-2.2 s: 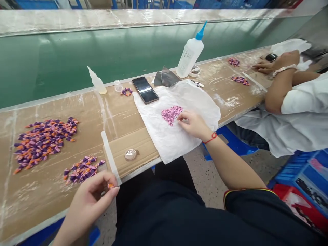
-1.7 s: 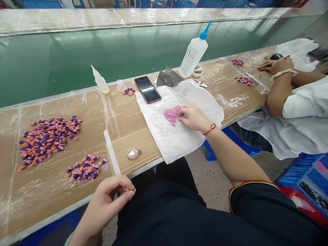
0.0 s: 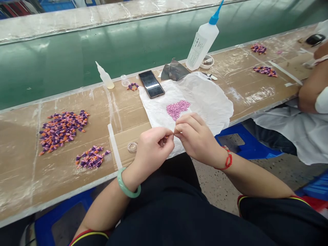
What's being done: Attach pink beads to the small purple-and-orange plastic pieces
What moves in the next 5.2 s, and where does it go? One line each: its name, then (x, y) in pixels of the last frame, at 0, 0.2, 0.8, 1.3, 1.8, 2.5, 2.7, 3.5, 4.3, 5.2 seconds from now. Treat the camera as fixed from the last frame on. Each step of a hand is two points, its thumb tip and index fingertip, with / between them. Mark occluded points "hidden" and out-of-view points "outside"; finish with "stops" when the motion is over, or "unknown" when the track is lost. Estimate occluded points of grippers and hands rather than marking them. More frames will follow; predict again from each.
purple-and-orange plastic piece: hidden hidden hidden hidden (143, 162) (120, 167) (118, 169) (102, 178) (110, 181) (117, 168)
tiny pink bead: (174, 133) hidden hidden hidden (150, 160) hidden hidden (112, 172) (113, 179) hidden
left hand: (170, 136)/(173, 143) (164, 135)/(167, 141) (160, 147)/(162, 151) (161, 161)/(159, 164) (146, 162)/(148, 169) (119, 168)/(119, 169) (120, 169)/(119, 170) (103, 183)/(101, 180) (108, 186)/(107, 185) (119, 171)/(118, 170)
right hand: (179, 133)/(174, 138) (175, 129)/(174, 134) (173, 133)/(173, 137) (165, 159)/(167, 161) (156, 158)/(157, 167) (140, 146)/(144, 147) (139, 147)/(142, 148) (115, 172)/(120, 177) (121, 178)/(122, 187) (147, 139)/(148, 142)

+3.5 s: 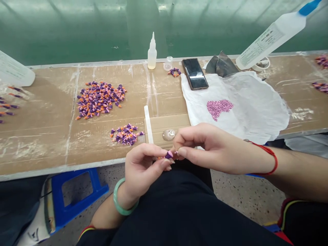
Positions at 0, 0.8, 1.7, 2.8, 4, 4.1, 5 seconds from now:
purple-and-orange plastic piece: (168, 155) (176, 161) (167, 150) hidden hidden hidden hidden
tiny pink bead: (174, 152) (180, 160) hidden hidden hidden hidden hidden
left hand: (170, 161)/(166, 157) (179, 166)/(173, 164) (169, 153)/(168, 151) unknown
right hand: (179, 153)/(185, 159) (187, 161)/(192, 170) (213, 128)/(206, 131) (212, 126)/(210, 130) (207, 149)/(210, 155) (207, 149)/(210, 155) (201, 151)/(204, 155)

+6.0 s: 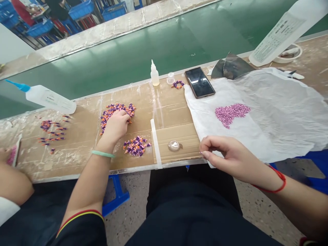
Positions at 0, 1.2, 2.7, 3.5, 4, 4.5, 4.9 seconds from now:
purple-and-orange plastic piece: hidden (144, 148) (161, 163) (167, 166) (168, 166) (167, 166) (169, 164)
tiny pink bead: (202, 152) (193, 153) (172, 153) (171, 165) (172, 166) hidden hidden
left hand: (127, 121)/(130, 124) (153, 150)/(153, 150) (164, 165)/(160, 163) (167, 172)/(165, 167) (168, 171)/(166, 167) (168, 172)/(165, 168) (171, 169)/(166, 166)
right hand: (203, 152)/(208, 159) (196, 152)/(200, 157) (173, 154)/(178, 157) (174, 165)/(176, 173) (176, 166)/(174, 175) (176, 167)/(178, 178) (176, 164)/(182, 173)

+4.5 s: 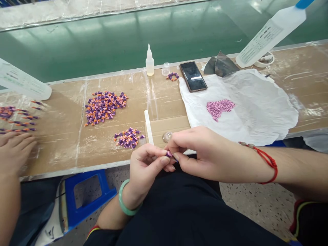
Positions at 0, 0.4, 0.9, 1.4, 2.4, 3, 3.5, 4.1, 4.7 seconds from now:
purple-and-orange plastic piece: (168, 154) (170, 153) (160, 144) hidden hidden hidden hidden hidden hidden
purple-and-orange plastic piece: hidden hidden hidden hidden hidden (170, 158) (170, 160) (175, 164) hidden
left hand: (170, 159)/(165, 157) (172, 157)/(166, 155) (162, 147)/(158, 146) (111, 124)/(111, 123) (142, 132)/(142, 135) (170, 156)/(169, 164) (168, 157)/(167, 165) (174, 161)/(174, 168) (208, 147)/(208, 152)
right hand: (176, 155)/(179, 165) (176, 153)/(182, 161) (192, 139)/(190, 133) (207, 131)/(205, 134) (218, 127)/(216, 129) (223, 121)/(220, 123) (224, 123)/(221, 126) (221, 123)/(221, 126) (215, 142)/(214, 150)

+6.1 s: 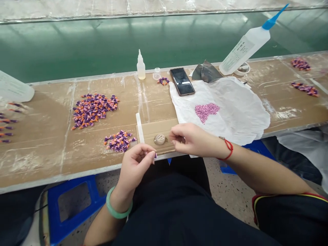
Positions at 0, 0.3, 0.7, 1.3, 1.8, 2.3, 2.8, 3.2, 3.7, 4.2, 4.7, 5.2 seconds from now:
purple-and-orange plastic piece: (155, 155) (150, 155) (150, 153) (153, 154) (156, 157) (157, 156) (159, 154) (126, 138) hidden hidden hidden hidden
purple-and-orange plastic piece: hidden hidden hidden hidden hidden hidden hidden hidden hidden hidden (132, 136) (158, 142)
left hand: (158, 152)/(155, 156) (152, 153)/(148, 157) (153, 151)/(148, 156) (152, 157)/(152, 155) (155, 160)/(153, 157) (157, 160)/(155, 158) (159, 156)/(156, 156) (127, 140)/(126, 141) (104, 118)/(104, 119) (110, 118)/(112, 117) (138, 139)/(135, 136) (164, 153)/(165, 159)
right hand: (175, 144)/(180, 145) (163, 139)/(171, 141) (163, 137)/(170, 140) (162, 155)/(166, 158) (163, 156)/(166, 161) (163, 157)/(168, 163) (163, 154)/(168, 160) (183, 134)/(183, 140) (200, 124)/(196, 131) (218, 117)/(212, 123) (209, 123)/(209, 125) (206, 124)/(206, 128)

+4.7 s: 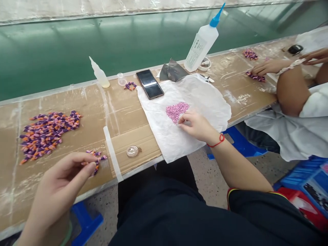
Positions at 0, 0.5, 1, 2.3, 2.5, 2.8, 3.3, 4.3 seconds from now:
purple-and-orange plastic piece: (88, 163) (123, 162) (152, 160) (116, 178) (116, 180) (115, 180) (103, 192) (107, 192)
tiny pink bead: hidden hidden (160, 158) hidden hidden hidden (113, 184) (111, 191)
left hand: (97, 165)/(95, 162) (130, 173)/(132, 180) (157, 159)/(162, 163) (116, 179)/(115, 181) (118, 180)/(116, 183) (117, 179)/(115, 182) (97, 201)/(105, 193) (105, 200)/(106, 195)
right hand: (181, 124)/(181, 127) (179, 126)/(179, 129) (164, 154)/(164, 162) (133, 152)/(139, 155) (134, 151)/(140, 154) (133, 151)/(140, 154) (115, 182)/(120, 187) (114, 188)/(122, 199)

